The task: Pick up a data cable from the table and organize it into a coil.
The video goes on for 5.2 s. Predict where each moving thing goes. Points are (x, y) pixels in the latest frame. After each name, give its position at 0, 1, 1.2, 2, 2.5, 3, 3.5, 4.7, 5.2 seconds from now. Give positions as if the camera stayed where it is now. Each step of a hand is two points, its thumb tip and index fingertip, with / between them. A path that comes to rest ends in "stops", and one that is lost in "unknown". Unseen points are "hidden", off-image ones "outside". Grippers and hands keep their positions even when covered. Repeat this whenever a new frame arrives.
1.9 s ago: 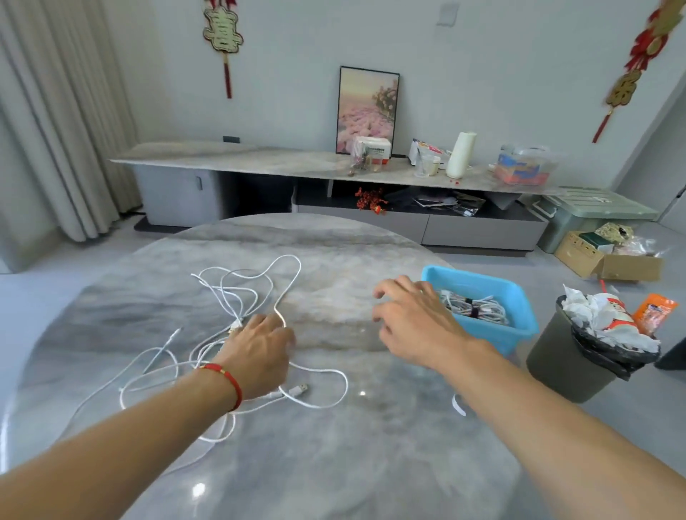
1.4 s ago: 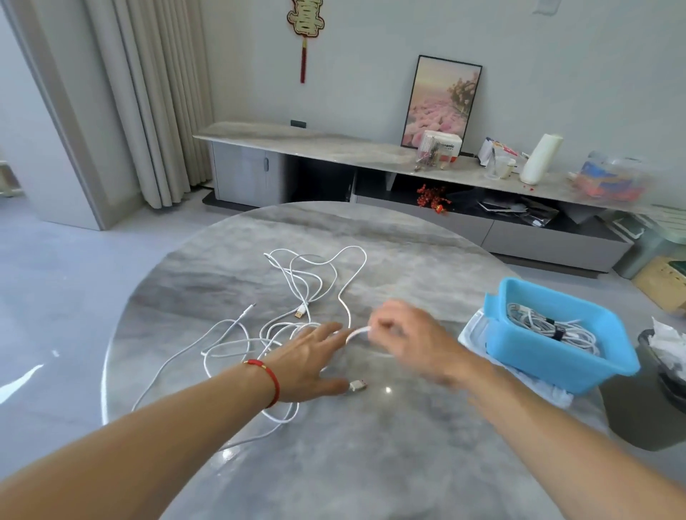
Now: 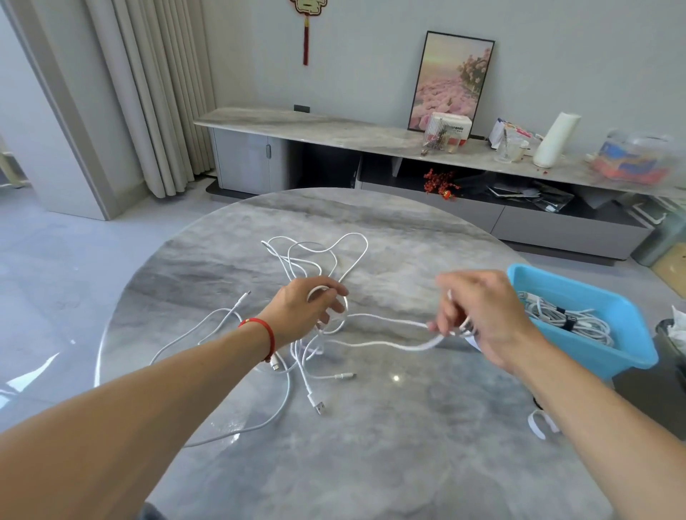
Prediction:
white data cable: (402, 335) (380, 340) (418, 296) (374, 340) (403, 366) (431, 350) (401, 370) (400, 368) (397, 377)
left hand: (329, 294)/(344, 298) (314, 283)/(323, 292) (299, 296)/(300, 290) (356, 293)/(348, 314) (343, 316)/(329, 335) (325, 315)/(309, 327) (360, 322)/(349, 320) (321, 256)/(323, 267) (355, 283)/(366, 297)
right hand: (431, 280)/(449, 305) (389, 318)/(395, 332) (438, 276)/(457, 290) (374, 282)/(359, 282) (383, 325)/(385, 284) (458, 254)/(436, 271) (358, 299)/(366, 301) (365, 299)/(360, 328) (334, 324)/(341, 328)

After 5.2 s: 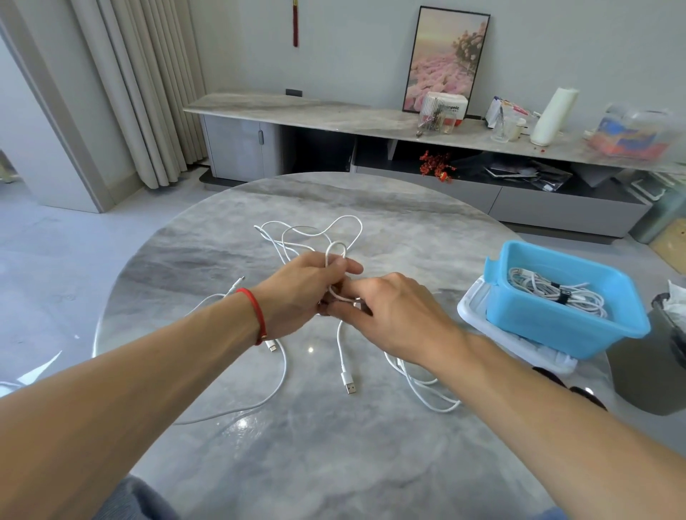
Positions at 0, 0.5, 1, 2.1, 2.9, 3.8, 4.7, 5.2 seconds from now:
white data cable: (391, 354) (392, 346) (386, 338) (381, 349) (384, 355) (393, 346) (404, 339) (400, 340)
left hand: (347, 262)/(358, 276) (343, 238)/(348, 264) (353, 270)/(354, 288) (367, 273)/(370, 294) (346, 255)/(350, 265) (355, 305)/(357, 326) (382, 305)/(401, 315) (380, 320)/(378, 328)
right hand: (326, 303)/(334, 307) (376, 267)/(366, 293) (380, 267)/(363, 287) (358, 273)/(363, 256) (362, 279)/(349, 301) (365, 301)/(385, 301) (392, 266)/(390, 261) (390, 272)/(375, 266)

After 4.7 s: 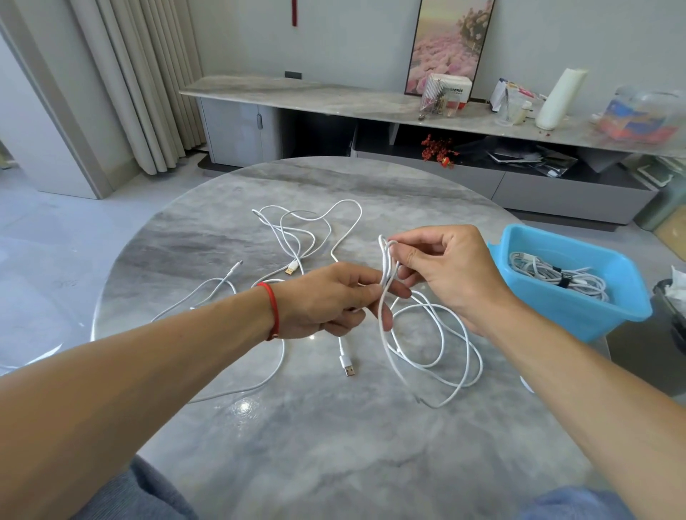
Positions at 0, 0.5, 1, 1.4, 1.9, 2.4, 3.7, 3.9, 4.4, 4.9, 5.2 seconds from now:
white data cable: (402, 322) (398, 322) (398, 319) (400, 318) (393, 320) (353, 319) (398, 303) (396, 302) (393, 308) (350, 303) (342, 308)
left hand: (380, 287)/(400, 298) (378, 302)/(376, 310) (372, 289)/(369, 308) (386, 276)/(373, 302) (382, 272)/(361, 291) (339, 244)/(339, 263) (383, 247)/(361, 284) (384, 253)/(378, 293) (388, 258)/(383, 293) (332, 220)/(331, 251) (356, 243)/(343, 274)
right hand: (391, 248)/(388, 243) (389, 255)/(374, 248) (381, 245)/(384, 244) (398, 227)/(404, 242) (414, 207)/(405, 248) (351, 306)/(378, 331) (405, 246)/(400, 246) (408, 237)/(399, 239) (404, 232)/(392, 248) (364, 313)/(367, 334) (343, 313)/(357, 328)

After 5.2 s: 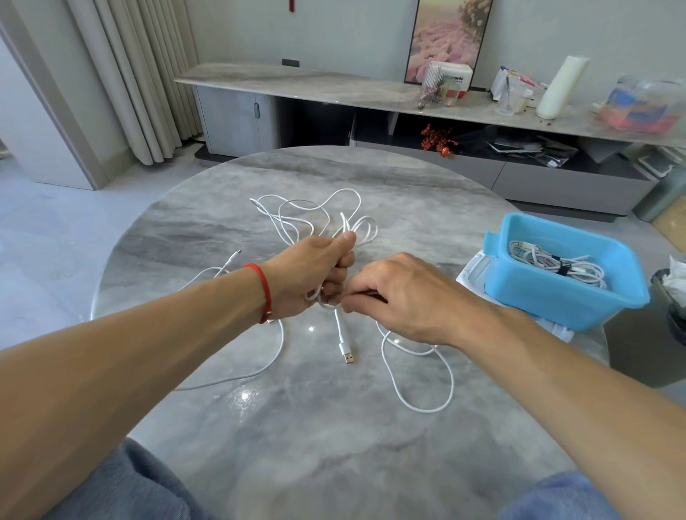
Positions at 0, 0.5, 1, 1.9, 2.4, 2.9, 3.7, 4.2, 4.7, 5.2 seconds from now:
white data cable: (341, 295) (382, 312) (386, 271) (378, 282) (331, 265) (352, 276) (379, 258) (381, 248) (383, 250) (323, 238)
left hand: (354, 231)/(342, 261) (371, 258)/(371, 290) (378, 250)/(366, 282) (393, 245)/(386, 273) (333, 201)/(338, 225) (371, 246)/(376, 284) (380, 248)/(353, 279) (392, 253)/(362, 264) (382, 258)/(356, 278) (327, 199)/(334, 222)
right hand: (342, 299)/(355, 315) (343, 291)/(376, 284) (399, 233)/(408, 242) (412, 212)/(426, 208) (336, 285)/(338, 322) (350, 299)/(359, 304) (409, 236)/(411, 250) (410, 226)/(402, 226) (405, 224)/(405, 233) (346, 311)/(347, 316)

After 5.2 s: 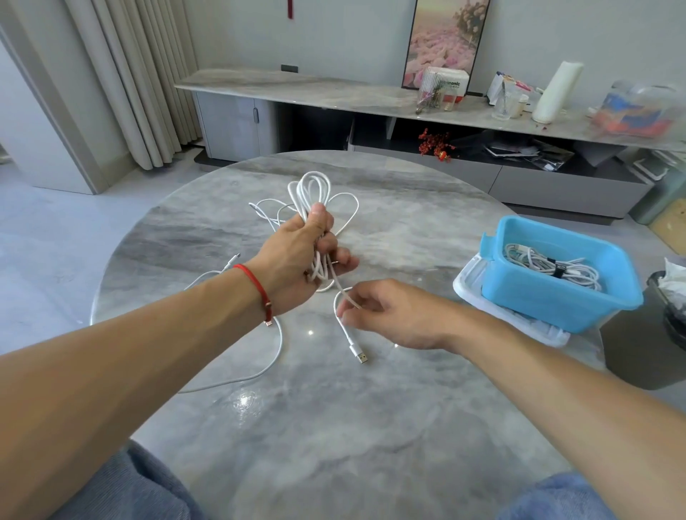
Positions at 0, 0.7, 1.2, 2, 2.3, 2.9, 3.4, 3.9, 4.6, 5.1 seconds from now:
white data cable: (320, 241) (344, 262) (348, 303) (373, 259) (374, 255) (317, 257) (354, 261) (371, 268) (367, 264) (355, 262)
left hand: (324, 204)/(331, 226) (362, 259)/(352, 286) (373, 301)/(356, 315) (382, 256)/(347, 285) (387, 247)/(389, 285) (333, 216)/(336, 248) (367, 266)/(357, 312) (389, 271)/(349, 298) (383, 269)/(354, 294) (370, 250)/(361, 296)
right hand: (344, 314)/(345, 318) (331, 312)/(351, 315) (331, 324)/(364, 312) (397, 230)/(396, 248) (396, 218)/(388, 231) (352, 287)/(352, 308) (343, 298)/(357, 305) (393, 256)/(402, 268) (394, 254)/(390, 256) (359, 277)/(362, 290)

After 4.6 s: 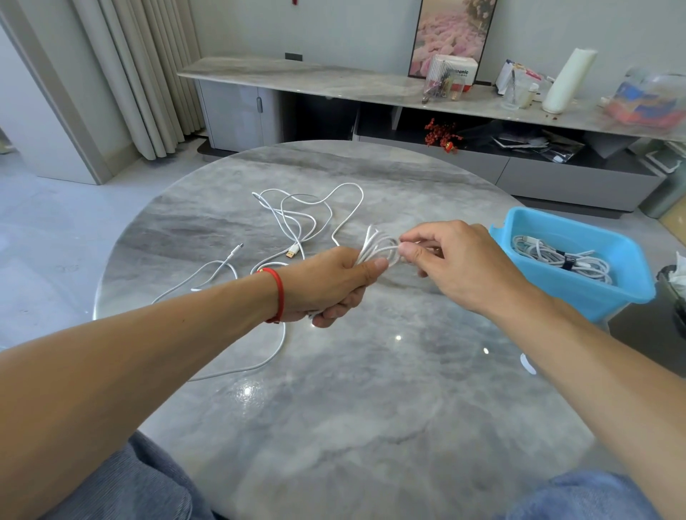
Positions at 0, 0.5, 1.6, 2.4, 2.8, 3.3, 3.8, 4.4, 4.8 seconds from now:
white data cable: (372, 254) (360, 252) (413, 248) (516, 275) (503, 306) (485, 311) (458, 287) (399, 273) (389, 272)
black velcro cable tie: hidden hidden hidden (565, 354) (565, 354) (554, 351) (572, 282) (406, 285) (400, 282)
left hand: (388, 259)/(358, 284) (375, 240)/(365, 287) (420, 201)/(425, 267) (522, 285)/(489, 289) (487, 314)/(468, 319) (464, 317)/(449, 329) (448, 289)/(426, 301) (405, 270)/(398, 284) (384, 269)/(389, 289)
right hand: (400, 245)/(396, 246) (364, 268)/(366, 281) (413, 218)/(413, 245) (501, 270)/(513, 273) (531, 287)/(520, 302) (566, 362)/(559, 358) (571, 292)/(583, 289) (406, 264)/(408, 264) (394, 262)/(390, 265)

